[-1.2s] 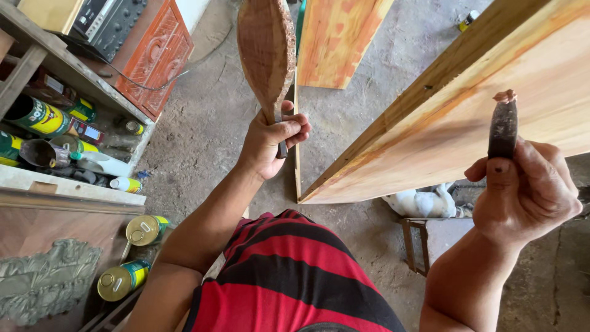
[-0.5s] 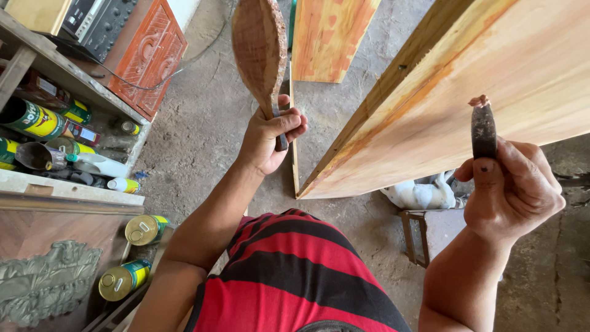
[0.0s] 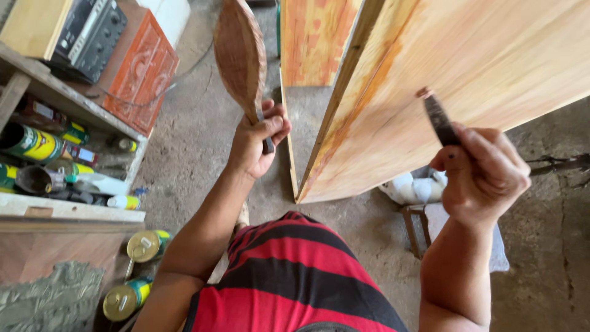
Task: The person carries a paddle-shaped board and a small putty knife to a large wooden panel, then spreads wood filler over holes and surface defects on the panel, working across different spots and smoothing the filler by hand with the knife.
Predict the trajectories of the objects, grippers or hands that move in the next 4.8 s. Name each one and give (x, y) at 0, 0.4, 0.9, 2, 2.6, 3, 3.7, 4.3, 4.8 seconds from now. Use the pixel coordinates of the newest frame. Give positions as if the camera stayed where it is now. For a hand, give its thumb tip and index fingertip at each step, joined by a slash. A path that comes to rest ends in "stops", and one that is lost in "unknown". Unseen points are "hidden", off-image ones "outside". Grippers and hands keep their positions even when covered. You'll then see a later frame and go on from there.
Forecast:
paddle-shaped wooden board: (242, 65) (265, 72) (300, 97) (287, 106) (292, 105) stops
small putty knife with black handle: (444, 131) (429, 121) (432, 105) (419, 109) (417, 110) (428, 100) (403, 119) (412, 109) (463, 66)
left hand: (276, 121)/(269, 103) (291, 129)/(284, 114) (310, 160)/(316, 131) (308, 165)/(313, 136) (305, 165)/(311, 136) stops
right hand: (457, 139)/(457, 126) (447, 132)/(449, 115) (441, 116)/(443, 104) (454, 129)/(427, 110) (456, 130)/(429, 111) (474, 122)/(445, 100) (470, 120)/(427, 103) (461, 114)/(441, 95) (465, 82)/(473, 65)

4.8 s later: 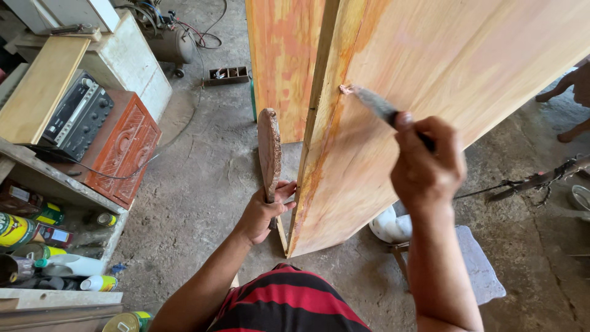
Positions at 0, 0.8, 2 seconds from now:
small putty knife with black handle: (391, 115) (389, 140) (388, 113)
right hand: (396, 126)/(396, 114) (412, 148)/(395, 137) (428, 106)/(404, 105)

